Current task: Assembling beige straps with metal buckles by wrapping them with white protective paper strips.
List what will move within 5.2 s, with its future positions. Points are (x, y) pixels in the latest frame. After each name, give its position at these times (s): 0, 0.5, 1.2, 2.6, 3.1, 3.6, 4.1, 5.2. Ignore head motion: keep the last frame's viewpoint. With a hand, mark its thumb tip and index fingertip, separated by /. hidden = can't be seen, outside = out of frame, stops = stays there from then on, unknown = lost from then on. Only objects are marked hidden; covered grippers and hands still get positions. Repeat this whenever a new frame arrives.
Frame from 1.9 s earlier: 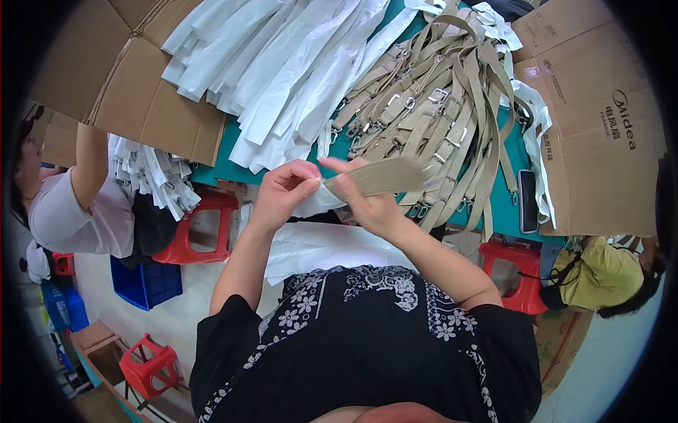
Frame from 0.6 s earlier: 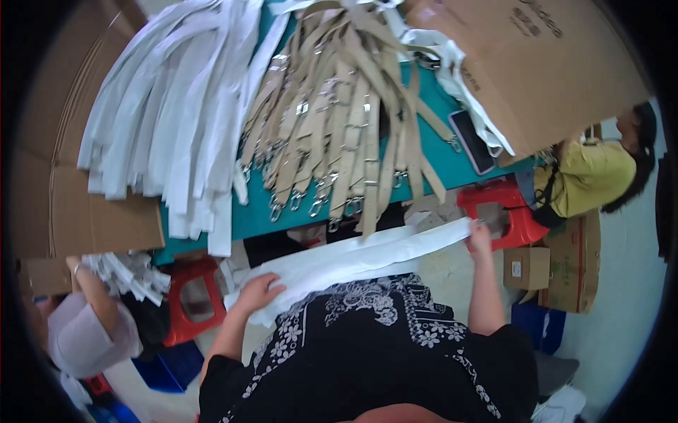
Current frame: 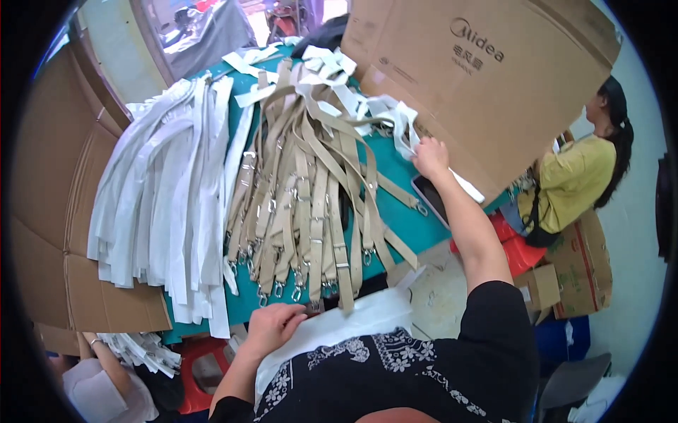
white paper sleeve: (407, 132) (331, 210) (264, 349) (269, 328) (272, 318) (268, 322) stops
beige strap with metal buckles: hidden hidden hidden (292, 219) (292, 219) (292, 219) (279, 213) (289, 232)
left hand: (302, 317)/(300, 311) (278, 192)/(325, 176) (168, 387)/(171, 384) (250, 291)/(236, 280) (281, 306)/(274, 291) (272, 307)/(279, 307) (277, 311)/(277, 311) (279, 312)/(277, 310)
right hand: (412, 154)/(419, 146) (342, 219)/(341, 219) (320, 310)/(321, 304) (289, 309)/(294, 307) (289, 306)/(290, 301) (295, 219)/(313, 218) (276, 190)/(268, 194) (285, 242)/(281, 236)

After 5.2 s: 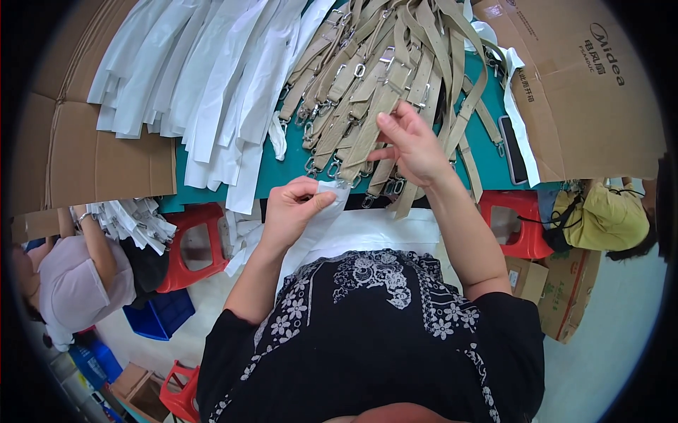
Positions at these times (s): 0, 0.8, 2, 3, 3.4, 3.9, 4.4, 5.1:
white paper sleeve: (323, 211) (312, 196) (268, 203) (278, 189) (273, 198) (274, 200) (269, 201) (274, 204)
beige strap with metal buckles: (383, 106) (365, 82) (370, 74) (334, 93) (276, 134) (281, 141) (273, 146) (268, 197)
left hand: (332, 197)/(329, 194) (308, 173)/(317, 172) (265, 186)/(274, 188) (253, 181)/(265, 178) (242, 196)/(256, 186) (242, 200)/(258, 191) (245, 204)/(256, 202) (252, 209)/(263, 196)
right hand: (381, 114)/(372, 107) (346, 120)/(343, 117) (294, 195)/(293, 183) (304, 129)/(300, 124) (258, 168)/(260, 165) (264, 163)/(264, 163) (306, 111)/(290, 125) (265, 206)/(267, 194)

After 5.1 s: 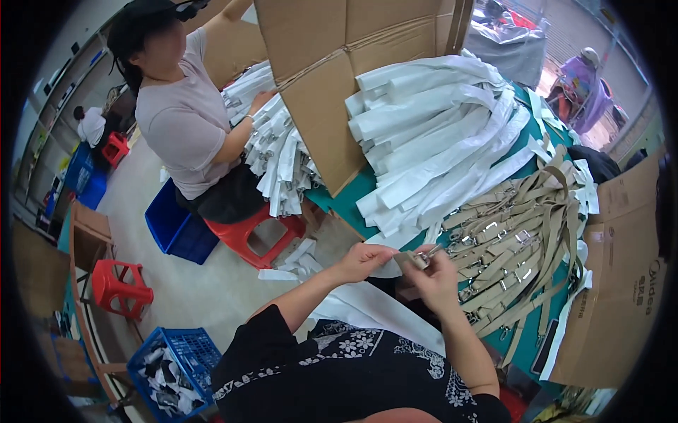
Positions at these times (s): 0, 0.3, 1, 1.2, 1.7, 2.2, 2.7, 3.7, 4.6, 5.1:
white paper sleeve: (386, 268) (396, 273) (409, 269) (413, 267) (518, 231) (497, 258) (501, 281) (462, 309) stops
beige strap with metal buckles: (411, 260) (421, 265) (507, 258) (520, 232) (541, 247) (562, 262) (581, 278) hidden hidden hidden
loose bunch of white paper sleeves: hidden (164, 125) (455, 231) (481, 202) (570, 174) (575, 188) (570, 206) (547, 206) stops
white paper sleeve: hidden hidden hidden hidden hidden (536, 289) (536, 289) (536, 289) (475, 339) (414, 280)
left hand: (390, 257)/(397, 257) (406, 261)/(415, 253) (462, 194)/(465, 196) (483, 175)/(478, 174) (552, 176)/(547, 172) (497, 206)/(503, 158) (551, 202)/(541, 182) (368, 314)/(367, 303) (491, 309)/(495, 340) (400, 193)/(410, 194)
right hand: (411, 263)/(417, 258) (411, 270)/(415, 269) (498, 256)/(494, 246) (511, 224)/(504, 215) (578, 188)/(573, 185) (572, 225)/(566, 224) (572, 277)/(565, 271) (480, 371)/(489, 372) (466, 385)/(467, 370) (446, 351)/(451, 344)

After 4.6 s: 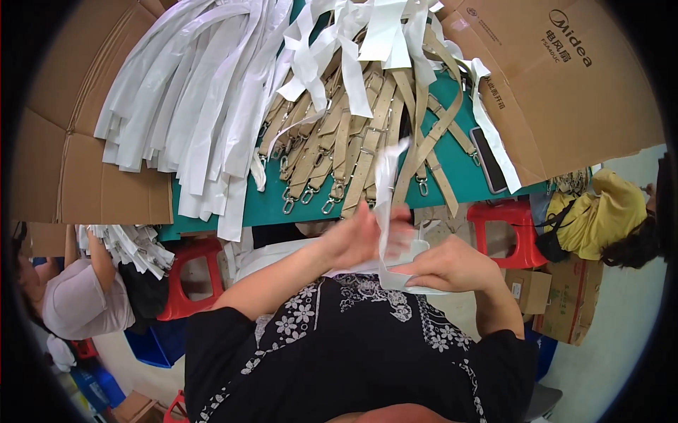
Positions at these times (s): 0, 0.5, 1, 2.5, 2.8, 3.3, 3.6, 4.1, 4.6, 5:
white paper sleeve: (390, 227) (288, 222) (127, 312) (327, 210) (300, 212) (309, 233) (317, 243) (311, 237) (317, 231) (320, 232)
beige strap with metal buckles: (371, 143) (371, 143) (371, 143) (357, 148) (366, 152) (338, 152) (332, 157) (334, 156) (326, 155) (336, 160)
left hand: (367, 196)/(407, 219) (185, 184)/(197, 173) (33, 231)/(63, 194) (304, 204)/(305, 197) (282, 207)/(283, 200) (302, 233)/(305, 233) (311, 244)/(310, 239) (306, 237)/(304, 233) (309, 232)/(311, 224) (312, 226)/(318, 225)
right hand: (414, 287)/(399, 275) (375, 258)/(378, 245) (210, 305)/(185, 251) (366, 163)/(384, 163) (381, 150)/(378, 148) (346, 198)/(338, 186) (350, 186)/(340, 175) (345, 186)/(341, 176) (329, 198)/(325, 187) (323, 227)/(318, 218)

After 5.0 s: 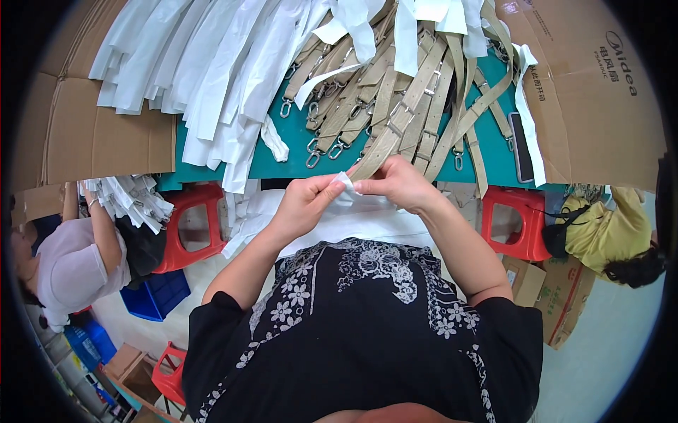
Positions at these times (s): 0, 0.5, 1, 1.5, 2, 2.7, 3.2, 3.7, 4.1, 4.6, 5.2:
white paper sleeve: (342, 190) (328, 187) (321, 179) (313, 171) (286, 181) (289, 175) (275, 173) (185, 210) (103, 288) (392, 234) (354, 225)
beige strap with metal buckles: (403, 118) (397, 108) (385, 104) (374, 107) (354, 101) (331, 101) (256, 169) (106, 234) hidden hidden hidden
left hand: (340, 185)/(346, 184) (322, 176)/(327, 181) (317, 170)/(325, 174) (305, 156)/(313, 164) (267, 166)/(280, 167) (272, 160)/(286, 162) (258, 167)/(268, 166) (133, 202)/(114, 193) (114, 327)/(104, 265) (293, 256)/(288, 249) (312, 98)/(297, 90)
right hand: (354, 188)/(348, 177) (336, 178)/(330, 168) (338, 145)/(326, 149) (319, 160)/(307, 145) (324, 102)/(306, 100) (282, 150)/(268, 134) (253, 166)/(239, 150) (138, 201)/(139, 188) (215, 284)/(197, 286) (515, 210)/(509, 208) (433, 62)/(438, 61)

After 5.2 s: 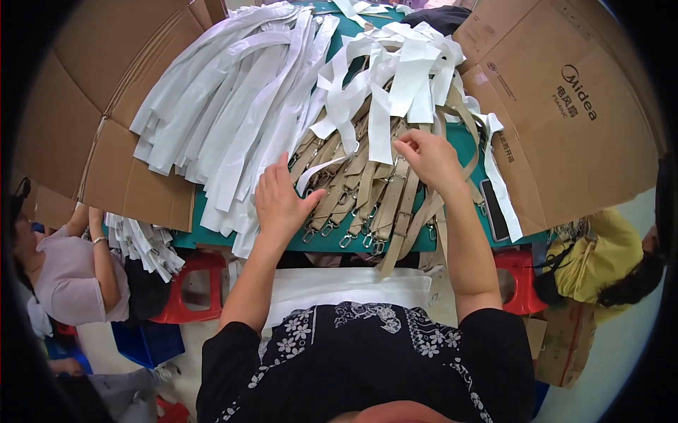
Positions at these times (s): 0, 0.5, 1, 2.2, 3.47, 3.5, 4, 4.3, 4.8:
white paper sleeve: (302, 122) (256, 211) (163, 306) (348, 186) (321, 236) (323, 237) (321, 251) (321, 260) (323, 256)
beige strap with metal buckles: (461, 178) (449, 181) (463, 178) (426, 167) (375, 173) (374, 173) (403, 184) (393, 187) (385, 187)
left hand: (306, 186)/(295, 179) (100, 256)/(99, 255) (156, 185)/(157, 161) (358, 156)/(354, 156) (299, 230)/(293, 218) (306, 229)/(304, 220) (324, 257)/(321, 251) (330, 266)/(327, 259) (331, 267)/(325, 260)
right hand: (399, 150)/(405, 147) (457, 163)/(462, 166) (462, 168)/(461, 172) (430, 181)/(417, 168) (345, 220)/(348, 217) (344, 221)/(347, 219) (390, 193)/(366, 208) (368, 215)/(359, 205) (350, 217)/(348, 210)

